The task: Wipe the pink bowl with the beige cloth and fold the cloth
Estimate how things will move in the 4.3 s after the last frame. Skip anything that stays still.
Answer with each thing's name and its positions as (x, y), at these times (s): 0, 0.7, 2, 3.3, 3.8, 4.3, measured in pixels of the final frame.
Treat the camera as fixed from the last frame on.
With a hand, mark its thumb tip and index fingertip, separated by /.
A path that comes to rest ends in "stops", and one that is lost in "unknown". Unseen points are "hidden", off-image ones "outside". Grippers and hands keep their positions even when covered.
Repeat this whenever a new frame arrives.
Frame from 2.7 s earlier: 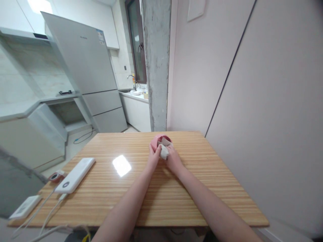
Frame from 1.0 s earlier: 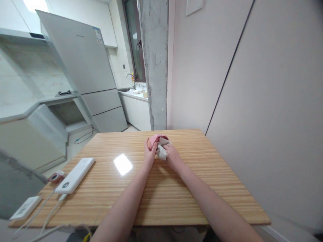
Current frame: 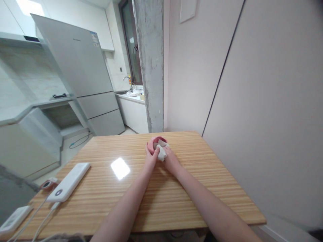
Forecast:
pink bowl: (155, 144) (153, 145) (157, 151) (156, 151) (158, 152) (156, 152)
beige cloth: (161, 151) (157, 153) (176, 140) (163, 152) (167, 149) (164, 151)
right hand: (159, 156)/(155, 152) (157, 158)/(152, 155) (170, 148)/(168, 138) (160, 156)/(160, 154) (162, 154)/(163, 152) (160, 156)/(160, 151)

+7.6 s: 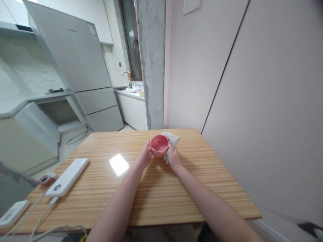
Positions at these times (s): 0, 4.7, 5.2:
beige cloth: (171, 143) (169, 154) (168, 155)
left hand: (153, 140)/(160, 142) (152, 141)/(153, 143) (154, 142)/(154, 144)

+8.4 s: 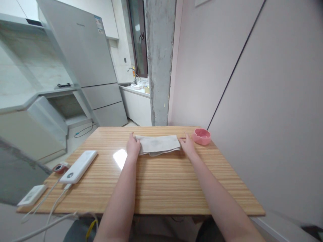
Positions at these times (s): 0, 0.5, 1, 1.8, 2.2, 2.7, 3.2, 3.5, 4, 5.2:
beige cloth: (158, 145) (158, 142) (159, 141) (159, 142) (163, 148) (163, 146) (162, 147) (163, 149) (208, 163) (216, 166)
left hand: (138, 140)/(133, 135) (139, 142)/(136, 136) (142, 143)/(141, 139) (152, 143)/(151, 137) (155, 145)/(154, 141) (147, 146)/(146, 146) (168, 153)/(171, 149) (159, 142)/(159, 145) (158, 144)/(158, 149) (164, 151)/(162, 153)
right hand: (178, 142)/(179, 135) (177, 143)/(177, 139) (179, 144)/(178, 143) (173, 144)/(173, 140) (173, 143)/(174, 141) (174, 144)/(177, 139) (172, 147)/(170, 139) (166, 146)/(164, 140) (201, 158)/(204, 159) (174, 140)/(176, 131)

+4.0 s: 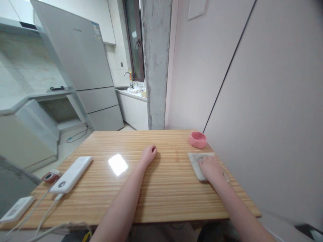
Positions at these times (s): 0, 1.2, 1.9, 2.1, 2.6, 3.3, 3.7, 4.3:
pink bowl: (198, 140) (198, 140) (181, 136) (160, 140) (113, 139) (108, 145) stops
beige cloth: (204, 166) (213, 168) (213, 168) (213, 168) (213, 168) (211, 171) (142, 170) (91, 178)
left hand: (156, 148)/(156, 153) (161, 155)/(159, 158) (160, 148)/(161, 142) (159, 151)/(161, 146) (119, 144)/(117, 142) (117, 147)/(111, 142) (153, 171)/(157, 165) (121, 163)/(120, 168)
right hand: (198, 161)/(201, 162) (171, 144)/(173, 135) (179, 142)/(179, 140) (163, 150)/(160, 148) (171, 144)/(170, 140) (194, 169)/(195, 170) (154, 168)/(154, 173) (169, 148)/(168, 150)

